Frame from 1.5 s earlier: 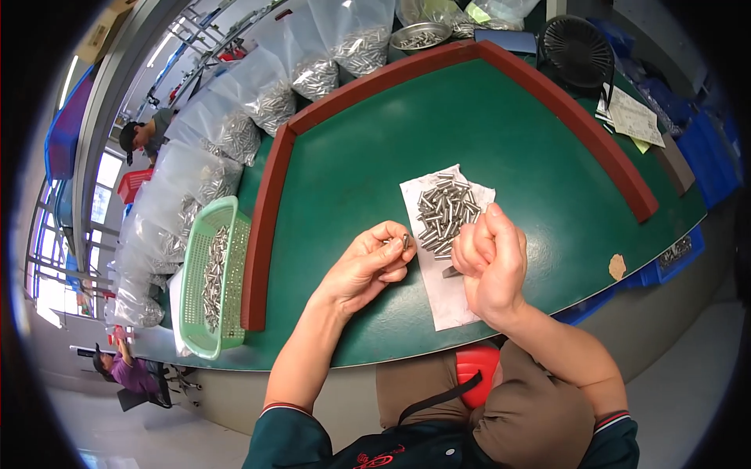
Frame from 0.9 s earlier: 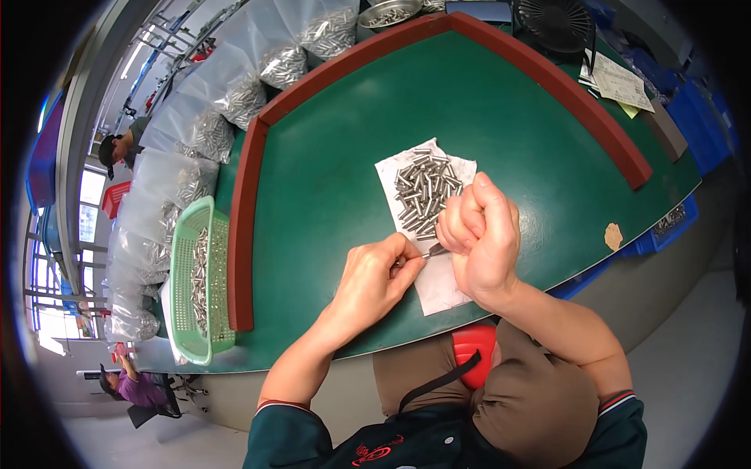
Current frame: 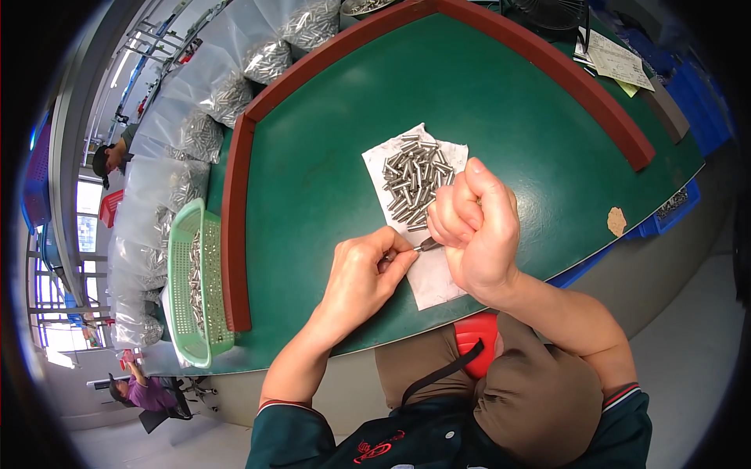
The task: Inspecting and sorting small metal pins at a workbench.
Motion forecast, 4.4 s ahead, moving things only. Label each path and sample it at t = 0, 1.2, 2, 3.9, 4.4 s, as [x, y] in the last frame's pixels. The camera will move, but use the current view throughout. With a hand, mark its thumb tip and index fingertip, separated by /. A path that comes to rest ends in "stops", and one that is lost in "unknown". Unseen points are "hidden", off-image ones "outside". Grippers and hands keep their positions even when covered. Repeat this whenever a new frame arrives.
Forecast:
small silver metal pin: [415, 249] [378, 212] hidden hidden hidden
left hand: [409, 254]/[399, 255] [368, 208]/[387, 205] [210, 215]/[187, 209] [405, 255]/[395, 255] [403, 255]/[395, 253]

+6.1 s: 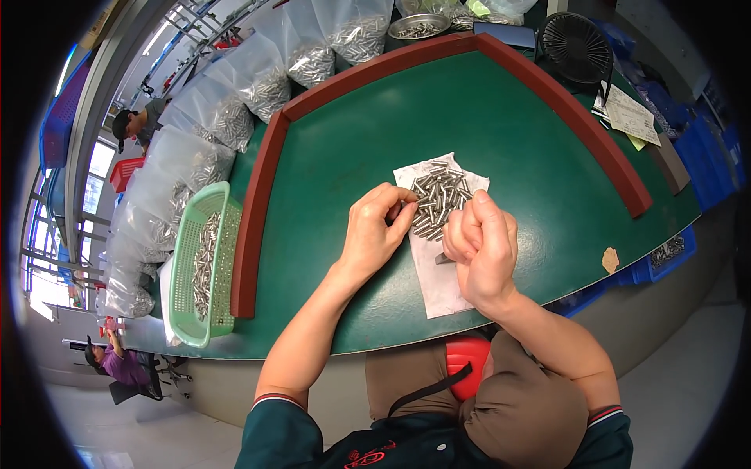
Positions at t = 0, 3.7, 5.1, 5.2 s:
small silver metal pin: hidden [386, 200] [428, 254] [426, 256]
left hand: [410, 208]/[408, 203] [374, 194]/[372, 200] [421, 256]/[412, 250] [420, 262]/[411, 256]

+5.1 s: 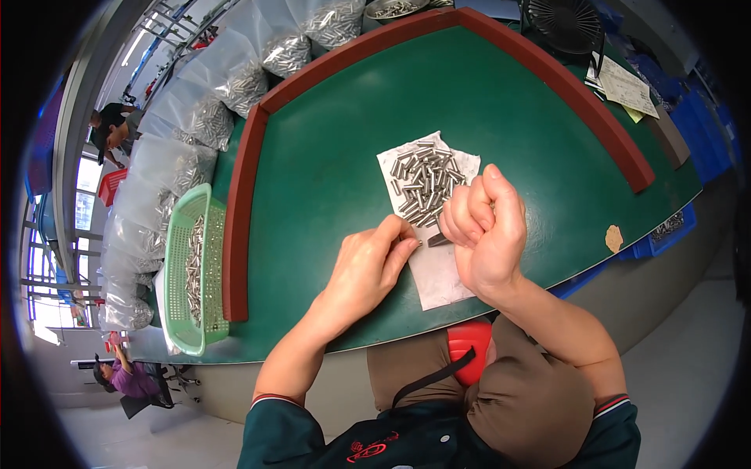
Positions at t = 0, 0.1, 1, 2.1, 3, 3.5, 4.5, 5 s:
dark flat metal scraper tool: hidden [436, 241] hidden hidden hidden [450, 132] [396, 145] [393, 146]
small silver metal pin: [418, 243] [416, 245] [417, 246] [352, 198] [382, 133] [363, 161] [388, 167] [385, 167]
left hand: [410, 245]/[401, 240] [410, 252]/[400, 246] [409, 252]/[401, 251] [349, 184]/[361, 193] [381, 140]/[378, 145] [355, 159]/[364, 160] [381, 173]/[373, 173] [380, 173]/[372, 174]

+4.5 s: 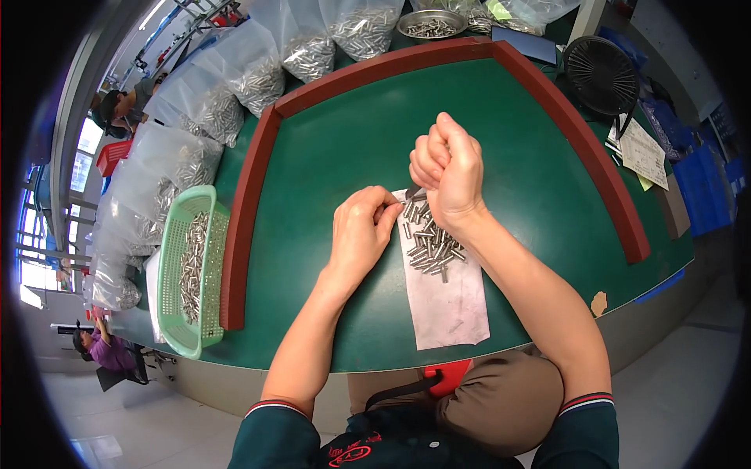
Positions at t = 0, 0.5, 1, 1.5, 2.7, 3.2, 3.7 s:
dark flat metal scraper tool: [419, 195] [415, 193] [412, 192] [408, 196] [468, 163] [468, 168] hidden
small silver metal pin: [402, 203] [400, 202] [401, 203] [403, 203] hidden [390, 176] [384, 183]
left hand: [395, 208]/[386, 207] [393, 208]/[385, 207] [394, 208]/[387, 208] [396, 207]/[388, 206] [405, 193]/[401, 195] [386, 176]/[391, 180] [377, 180]/[384, 180]

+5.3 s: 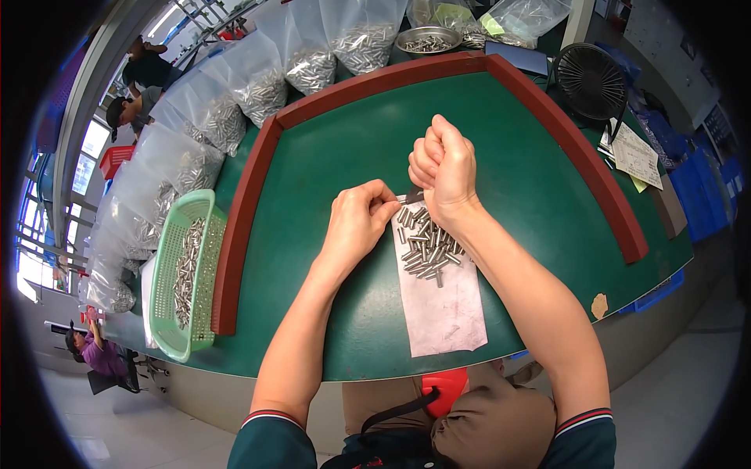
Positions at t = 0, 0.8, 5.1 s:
dark flat metal scraper tool: [415, 197] [454, 170] [452, 179]
small silver metal pin: [400, 202] [380, 178] [389, 192]
left hand: [391, 206]/[385, 205] [373, 178]/[377, 179] [384, 187]/[394, 193]
right hand: [435, 118]/[443, 157] [495, 113]/[503, 142] [493, 119]/[500, 147]

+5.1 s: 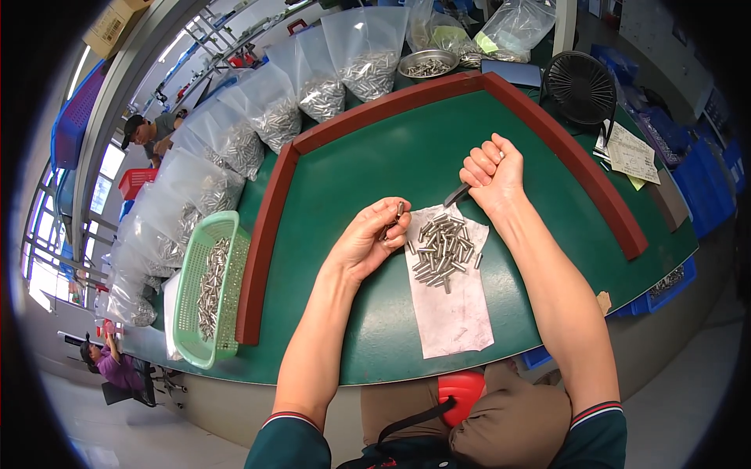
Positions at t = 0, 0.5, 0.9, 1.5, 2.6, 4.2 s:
dark flat metal scraper tool: [456, 195] [442, 205] [427, 214] hidden [457, 188] hidden
small silver metal pin: [399, 210] [407, 217] [413, 221] [414, 224] [384, 202] [389, 212]
left hand: [394, 205]/[403, 210] [408, 226]/[403, 222] [405, 225]/[399, 224] [405, 226]/[400, 225] [375, 204]/[381, 204] [380, 208]/[392, 213]
right hand: [490, 135]/[498, 162] [471, 136]/[482, 170] [442, 142]/[449, 178] unknown

